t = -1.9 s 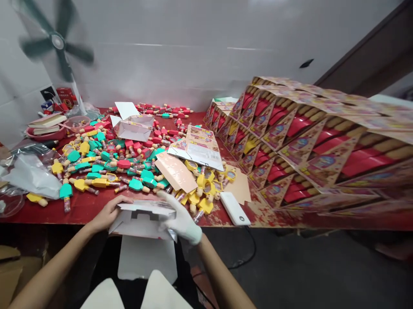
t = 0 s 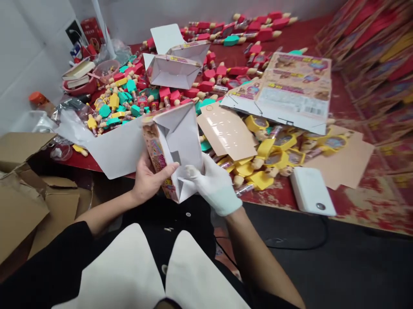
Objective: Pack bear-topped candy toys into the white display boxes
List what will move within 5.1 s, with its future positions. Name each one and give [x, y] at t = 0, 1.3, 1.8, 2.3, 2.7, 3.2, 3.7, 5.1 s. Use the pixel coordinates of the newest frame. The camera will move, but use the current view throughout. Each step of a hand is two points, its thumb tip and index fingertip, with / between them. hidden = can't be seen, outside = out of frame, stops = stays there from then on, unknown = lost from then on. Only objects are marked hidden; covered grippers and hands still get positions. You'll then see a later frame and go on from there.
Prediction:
printed white display box: [169, 150] outside [168, 80] stops
printed white display box: [290, 93] hidden hidden outside [156, 140] [153, 146] [152, 145] [158, 178]
left hand: [178, 163]/[166, 147] [198, 64]/[206, 8] [164, 127]/[166, 105] unknown

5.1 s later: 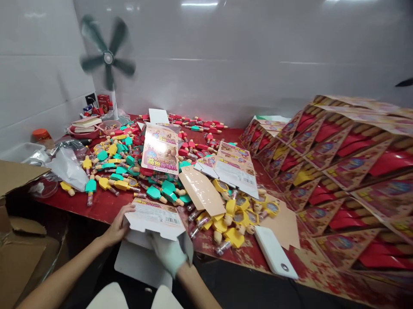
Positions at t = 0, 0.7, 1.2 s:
left hand: [131, 225]/[134, 211] [137, 225]/[140, 220] [143, 230]/[143, 222]
right hand: [146, 240]/[144, 226] [172, 238]/[171, 228] [170, 254]/[170, 224]

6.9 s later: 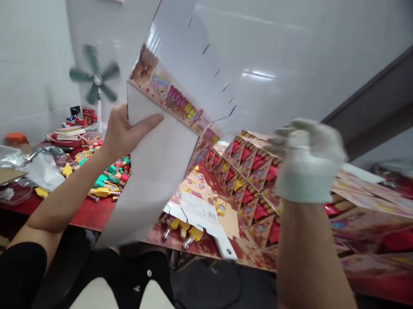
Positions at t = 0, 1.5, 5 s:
printed white display box: [168, 129] [135, 226] [184, 151]
printed white display box: [197, 204] [197, 204] [121, 181]
left hand: [165, 123]/[150, 124] [116, 235]/[119, 212] unknown

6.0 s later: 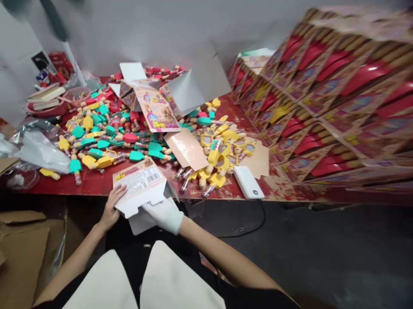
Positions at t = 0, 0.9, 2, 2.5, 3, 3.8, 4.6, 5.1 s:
printed white display box: [140, 191] [147, 191] [120, 162] [129, 150] [134, 143] [139, 129] stops
tan perforated cardboard insert: [186, 149] [186, 149] [186, 149] [186, 149] [191, 160] [199, 177] [179, 184] [169, 162]
left hand: [121, 199]/[127, 188] [129, 201]/[137, 190] [133, 215]/[140, 203] [138, 205]/[152, 201] [150, 193]/[158, 187] [174, 159]/[165, 151] [163, 169]/[156, 153] [137, 149]/[133, 146]
right hand: [147, 215]/[142, 206] [162, 189]/[157, 184] [181, 182]/[181, 155] [147, 121]/[148, 128] unknown

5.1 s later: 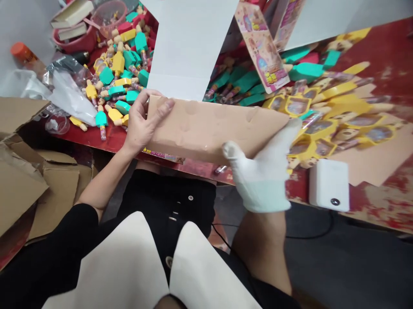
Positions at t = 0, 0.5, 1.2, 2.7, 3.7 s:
printed white display box: [184, 60] [184, 60] [213, 108] [236, 121] [223, 108]
tan perforated cardboard insert: [213, 130] [202, 123] [183, 146] [200, 165] [178, 155]
left hand: [172, 104]/[166, 100] [144, 127]/[139, 100] [152, 155]/[136, 138] [177, 151]/[178, 145] [171, 139]/[172, 129]
right hand: [215, 145]/[268, 115] [239, 128]/[257, 95] [207, 165]/[223, 150] [217, 171]/[232, 155] [186, 148]/[191, 136]

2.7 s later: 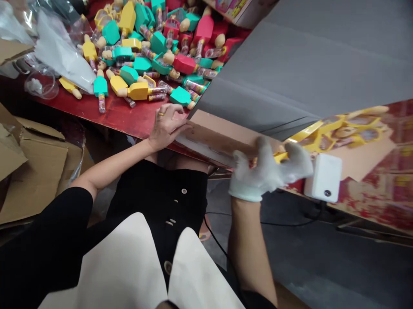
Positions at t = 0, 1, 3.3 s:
printed white display box: [265, 94] [248, 81] [123, 22]
tan perforated cardboard insert: [223, 140] [198, 134] [159, 106]
left hand: [191, 127]/[190, 122] [184, 114]/[187, 101] [97, 58]/[101, 92]
right hand: [231, 152]/[250, 136] [198, 127]/[203, 115] [240, 51]/[233, 42]

